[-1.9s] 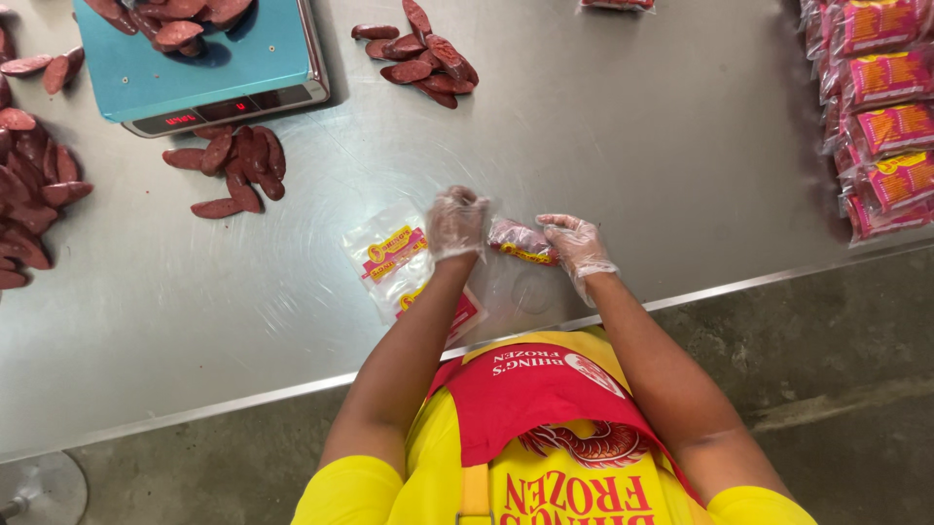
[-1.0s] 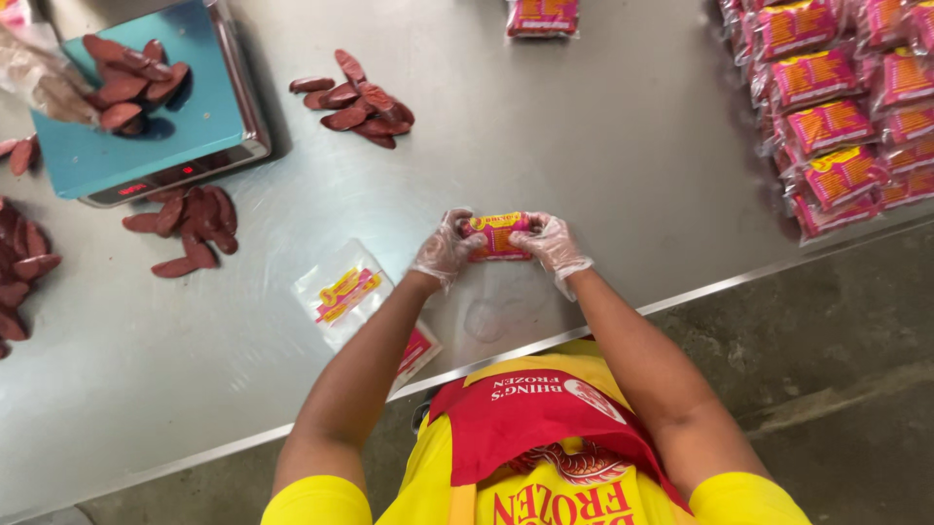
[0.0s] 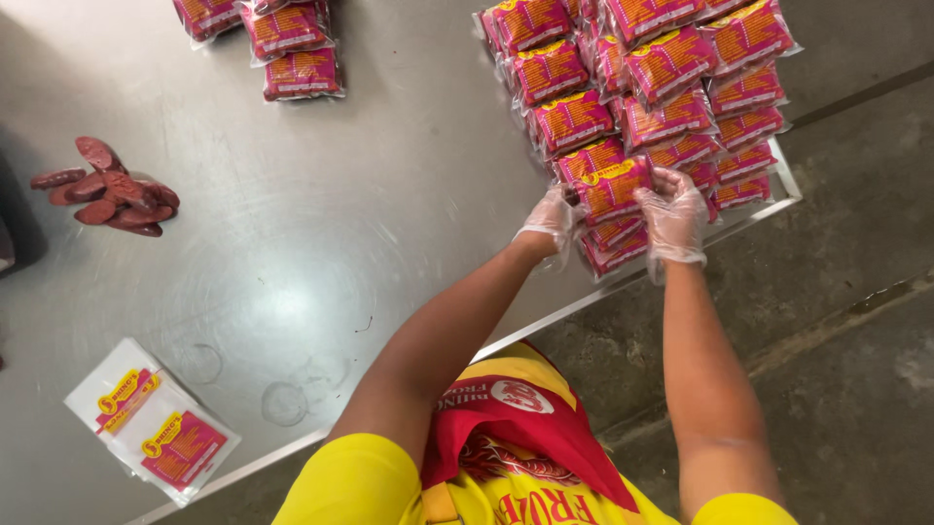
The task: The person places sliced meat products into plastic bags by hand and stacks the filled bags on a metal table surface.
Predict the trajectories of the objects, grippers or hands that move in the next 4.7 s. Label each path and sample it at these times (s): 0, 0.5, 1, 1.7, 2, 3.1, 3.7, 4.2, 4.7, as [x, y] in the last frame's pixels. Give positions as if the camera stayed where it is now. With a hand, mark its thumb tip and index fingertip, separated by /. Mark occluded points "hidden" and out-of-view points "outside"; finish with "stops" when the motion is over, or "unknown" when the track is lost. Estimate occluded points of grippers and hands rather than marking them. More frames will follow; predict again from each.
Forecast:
filled pink and yellow meat bag: [613, 188] [654, 173] stops
pink and yellow printed plastic bag: [175, 442] [175, 442] [175, 442] [175, 442] [175, 442] [185, 487] [182, 499] outside [211, 459]
bunch of red meat slices: [112, 191] [112, 191] [112, 191] [158, 211] [246, 300] [305, 424] stops
left hand: [592, 201]/[585, 187] [546, 232]/[536, 228] [225, 280]/[218, 278] [188, 184]/[182, 177] [292, 277]/[278, 260] [198, 472]/[200, 466] [182, 476]/[186, 474] [166, 519]/[170, 502] [240, 437]/[233, 448]
right hand: [633, 192]/[650, 170] [617, 190]/[652, 163] [475, 268]/[494, 221] [427, 335]/[415, 311] [423, 345]/[411, 320] [376, 434]/[358, 420] [302, 513]/[285, 494] [268, 469]/[250, 428] [274, 423]/[286, 406]

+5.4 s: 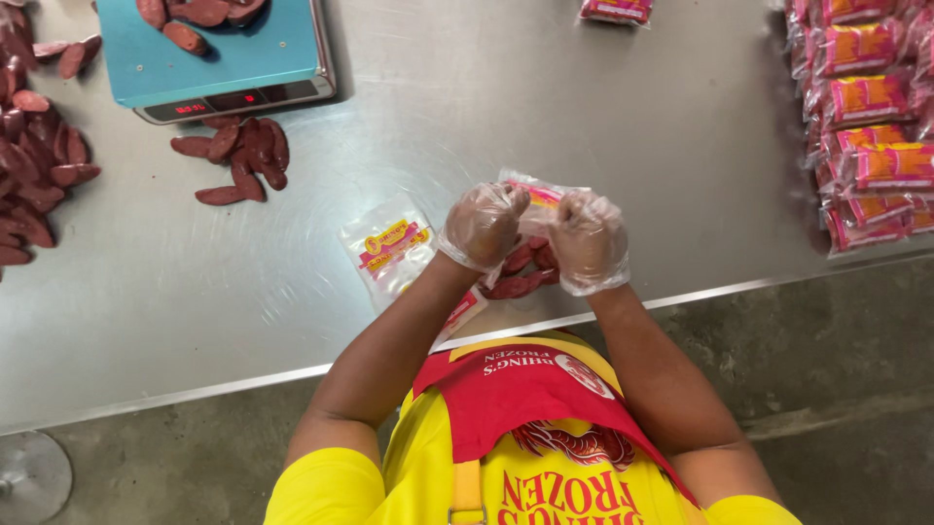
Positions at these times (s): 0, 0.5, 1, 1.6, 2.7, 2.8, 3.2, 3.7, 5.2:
pink and yellow printed plastic bag: [540, 204] [556, 186] [613, 208] [603, 230] [621, 218] [616, 220] [608, 221] [604, 221] [601, 227]
left hand: [522, 203]/[520, 208] [532, 192]/[532, 197] [544, 244]/[538, 226] [563, 278]/[563, 285] [547, 243]/[536, 226] [507, 249]/[500, 225] [502, 230]/[487, 211] [574, 260]/[579, 260] [472, 268]/[478, 238]
right hand: [558, 208]/[561, 220] [571, 210]/[559, 197] [597, 221]/[600, 211] [588, 251]/[586, 223] [596, 241]/[592, 220] [598, 241]/[591, 218] [597, 242]/[602, 216] [596, 239]/[593, 216] [608, 253]/[608, 211]

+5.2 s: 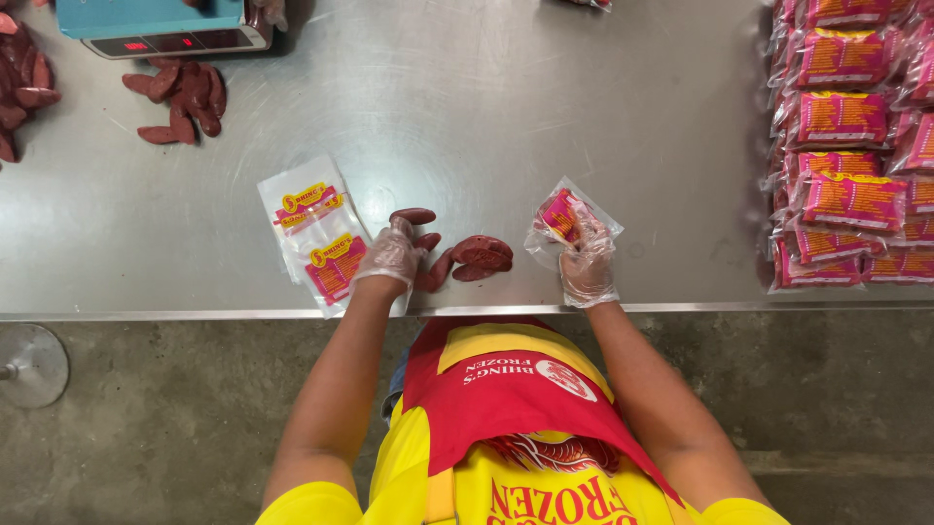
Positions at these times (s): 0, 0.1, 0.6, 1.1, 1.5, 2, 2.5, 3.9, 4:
pink and yellow printed plastic bag: [569, 222] [567, 223] [569, 223] [572, 222] [580, 218] [594, 225] [587, 220] [598, 221] [597, 220]
left hand: [422, 255]/[430, 225] [422, 251]/[428, 221] [437, 231]/[436, 223] [537, 260]/[531, 259] [565, 254]/[563, 249] [476, 262]/[490, 255] [419, 260]/[413, 250] [568, 243]/[565, 241] [569, 240]/[565, 237]
right hand: [573, 249]/[575, 206] [572, 248]/[576, 205] [574, 249]/[578, 205] [569, 249]/[579, 213] [577, 266]/[582, 225] [598, 259]/[603, 235] [600, 240]/[593, 234] [563, 239]/[547, 224] [565, 238]/[548, 222]

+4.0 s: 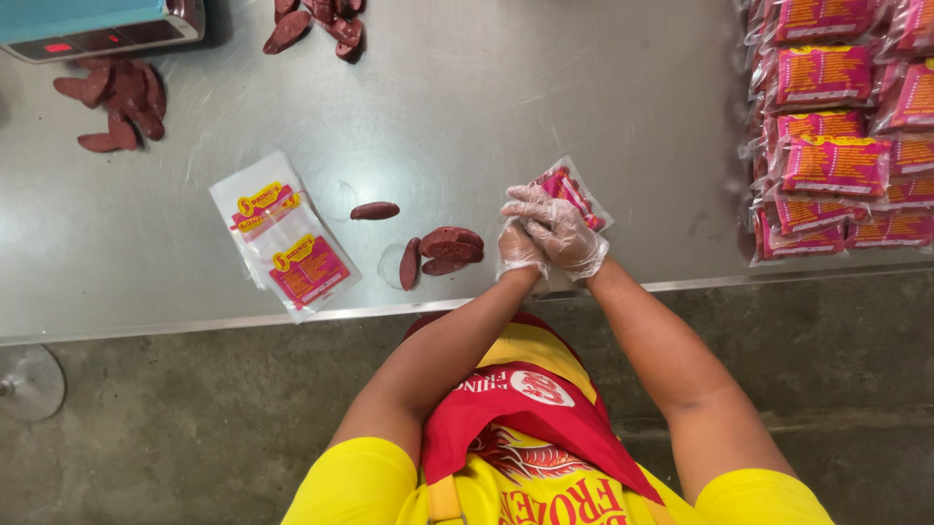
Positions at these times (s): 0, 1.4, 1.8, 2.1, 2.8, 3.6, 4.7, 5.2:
pink and yellow printed plastic bag: [566, 200] [600, 198] [600, 198] [600, 198] [600, 198] [600, 198] [576, 207] [564, 212]
bunch of red meat slices: [438, 248] [438, 248] [488, 265] [488, 260] [505, 259] [447, 242] stops
left hand: [543, 222]/[540, 219] [459, 234]/[460, 212] [506, 250]/[507, 239] [479, 277]/[503, 247] [501, 253]/[518, 219] [477, 249]/[493, 191] [533, 235]/[542, 224] [543, 231]/[544, 225]
right hand: [530, 223]/[510, 209] [624, 278]/[603, 260] [510, 267]/[519, 246] [501, 251]/[513, 229] [510, 243]/[520, 218] [511, 239]/[515, 220] [547, 239]/[574, 207] [544, 245]/[548, 231]

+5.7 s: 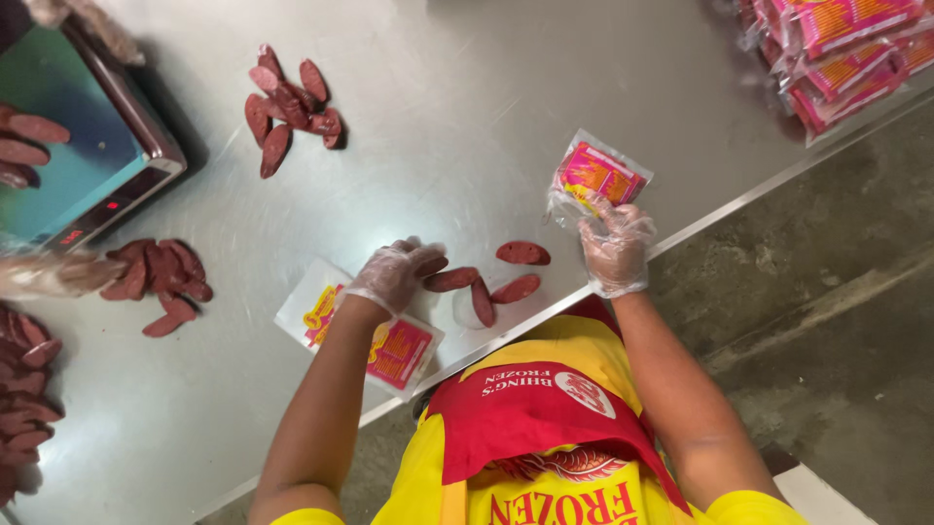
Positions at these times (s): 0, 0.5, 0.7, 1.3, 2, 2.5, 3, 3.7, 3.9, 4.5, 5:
pink and yellow printed plastic bag: [598, 178] [596, 179] [592, 181] [593, 179] [607, 179] [614, 190] [605, 198] [623, 186] [624, 187] [629, 191] [630, 192]
bunch of red meat slices: [493, 281] [493, 281] [493, 281] [493, 281] [493, 281] [493, 281] [493, 281] [493, 281] [493, 281] [606, 321] [647, 278]
left hand: [425, 264]/[443, 253] [500, 244]/[491, 245] [541, 231]/[533, 234] [557, 205]/[549, 194] [462, 289]/[459, 275] [554, 243]/[560, 223] [587, 223]/[592, 220] [558, 248]/[561, 235] [579, 227]/[587, 222] [546, 296]/[546, 291] [557, 273]/[567, 264]
right hand: [582, 227]/[588, 198] [574, 209]/[571, 187] [571, 214]/[565, 192] [572, 214]/[563, 191] [600, 223]/[627, 181] [600, 236]/[609, 215] [595, 245]/[600, 226] [599, 225]/[606, 202] [602, 225]/[608, 204] [606, 226]/[613, 203] [607, 234]/[620, 228]

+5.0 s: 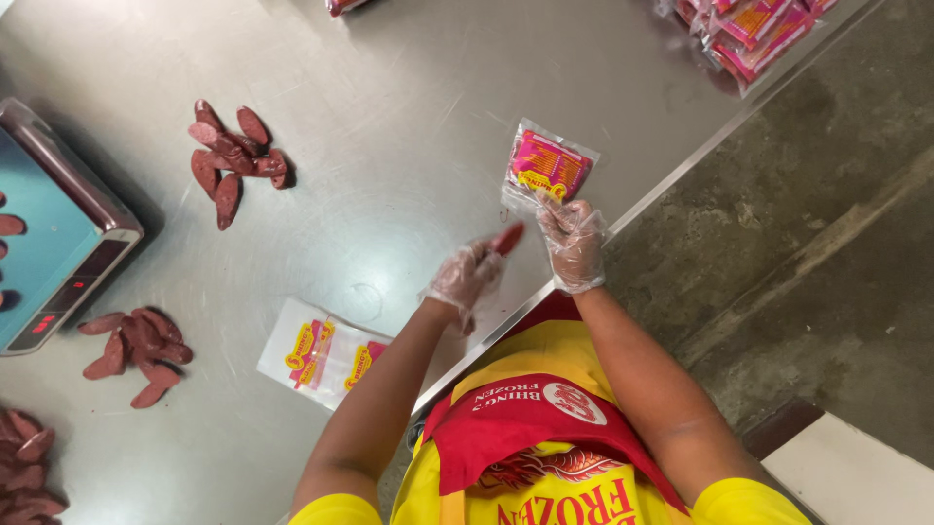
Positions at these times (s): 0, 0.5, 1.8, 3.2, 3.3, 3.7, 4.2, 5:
pink and yellow printed plastic bag: [549, 168] [544, 172] [533, 169] [496, 184] [495, 184] [497, 187] [494, 199] [515, 228]
bunch of red meat slices: [506, 239] hidden [478, 211] hidden hidden hidden hidden hidden
left hand: [499, 260]/[509, 250] [533, 202]/[540, 202] [508, 222]/[518, 212] [509, 216]/[512, 188] [511, 216]/[511, 188] [510, 218]/[507, 181] [484, 250]/[479, 215] [521, 252]/[499, 236]
right hand: [539, 213]/[551, 204] [534, 223]/[536, 209] [519, 203]/[511, 181] [523, 228]/[515, 205] [521, 230]/[512, 208] [519, 231]/[509, 213] [533, 241]/[521, 209] [541, 224]/[534, 202]

